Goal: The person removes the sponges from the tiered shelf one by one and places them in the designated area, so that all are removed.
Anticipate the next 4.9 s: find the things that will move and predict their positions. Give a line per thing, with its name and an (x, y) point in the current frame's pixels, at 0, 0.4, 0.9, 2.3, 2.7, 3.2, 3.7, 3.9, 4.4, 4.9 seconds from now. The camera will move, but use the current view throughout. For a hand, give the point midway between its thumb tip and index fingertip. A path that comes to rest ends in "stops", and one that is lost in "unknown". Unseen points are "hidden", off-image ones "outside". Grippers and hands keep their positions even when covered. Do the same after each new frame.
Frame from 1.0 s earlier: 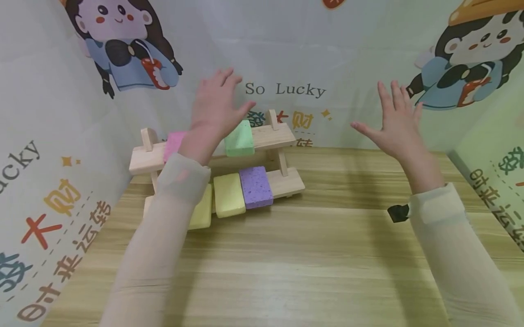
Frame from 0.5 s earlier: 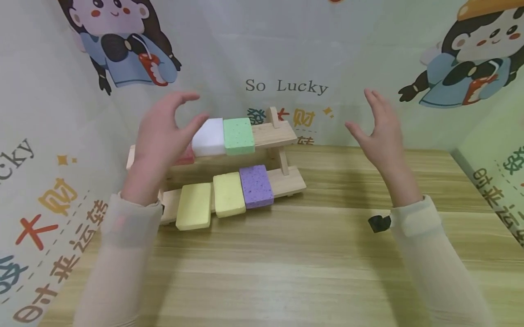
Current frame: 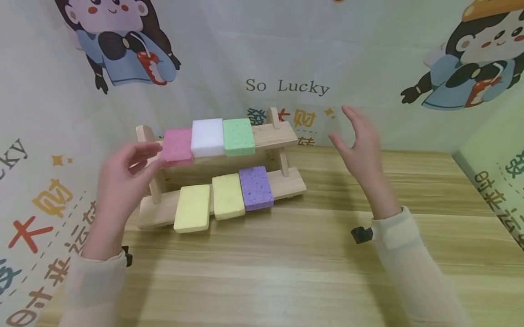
green sponge: (238, 135) (238, 135) (238, 135) (237, 131) (243, 130) (272, 128) (293, 130) (300, 131) (314, 132) (325, 138)
left hand: (164, 152) (157, 184) (155, 183) (158, 176) stops
right hand: (325, 123) (311, 132) (289, 137) (243, 140) (251, 139) (277, 139) (299, 140) (304, 142) (317, 145) (326, 151)

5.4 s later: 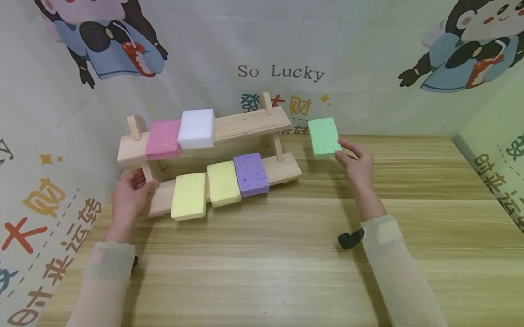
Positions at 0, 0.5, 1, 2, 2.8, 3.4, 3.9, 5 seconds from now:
green sponge: (324, 137) (327, 147) (327, 155) stops
right hand: (325, 147) (327, 154) (328, 160) (329, 164) (330, 165) (334, 158) (331, 152) (305, 144)

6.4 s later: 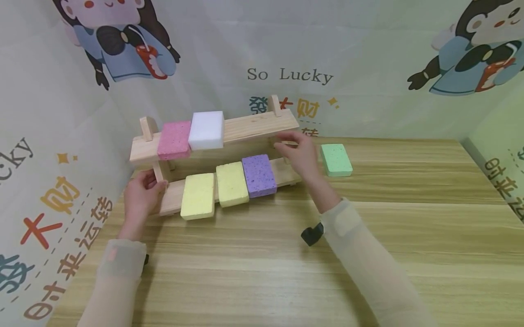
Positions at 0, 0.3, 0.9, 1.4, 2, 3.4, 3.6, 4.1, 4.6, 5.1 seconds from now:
white sponge: (206, 130) (206, 130) (206, 130) (206, 130) (206, 130) (206, 127) (209, 126) (224, 119) (250, 118) (275, 118)
left hand: (162, 175) (162, 176) (160, 182) stops
right hand: (270, 142) (259, 141) (238, 136) (227, 135) (216, 134) (218, 134) (220, 133) (235, 129) (259, 129) (282, 129)

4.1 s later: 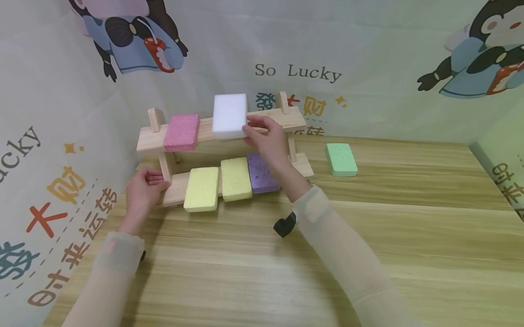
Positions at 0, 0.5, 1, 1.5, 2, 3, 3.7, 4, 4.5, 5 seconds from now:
white sponge: (230, 115) (257, 115) (282, 115) (296, 116) (310, 115) (334, 117) (350, 123) (355, 125) (367, 131) (376, 134)
right hand: (241, 125) (265, 126) (288, 127) (301, 127) (314, 127) (334, 130) (349, 135) (354, 138) (364, 143) (373, 146)

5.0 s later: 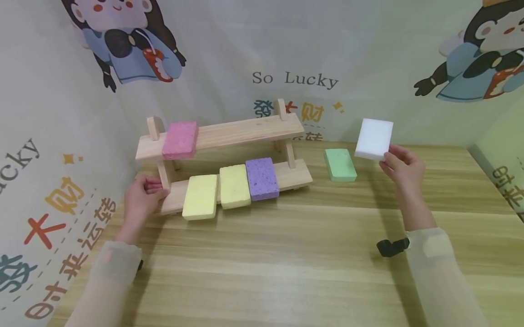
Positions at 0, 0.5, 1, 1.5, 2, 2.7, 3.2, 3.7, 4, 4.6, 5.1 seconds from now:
white sponge: (374, 139) (378, 144) (383, 149) (387, 155) (386, 160) (380, 164) stops
right hand: (371, 151) (376, 154) (381, 158) (384, 163) (383, 165) (380, 167) (379, 166) (380, 167) stops

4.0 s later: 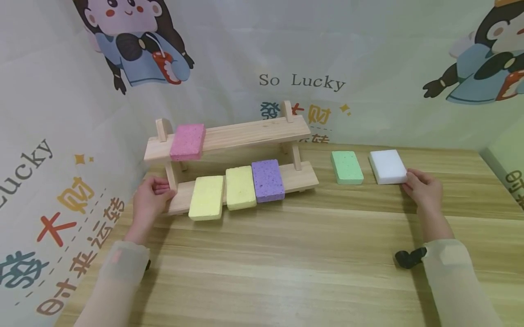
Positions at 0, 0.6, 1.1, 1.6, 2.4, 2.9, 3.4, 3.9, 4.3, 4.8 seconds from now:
right hand: (388, 171) (390, 172) (391, 172) (386, 173) (372, 173) (358, 170) (342, 167) (325, 161) (309, 158) (289, 153)

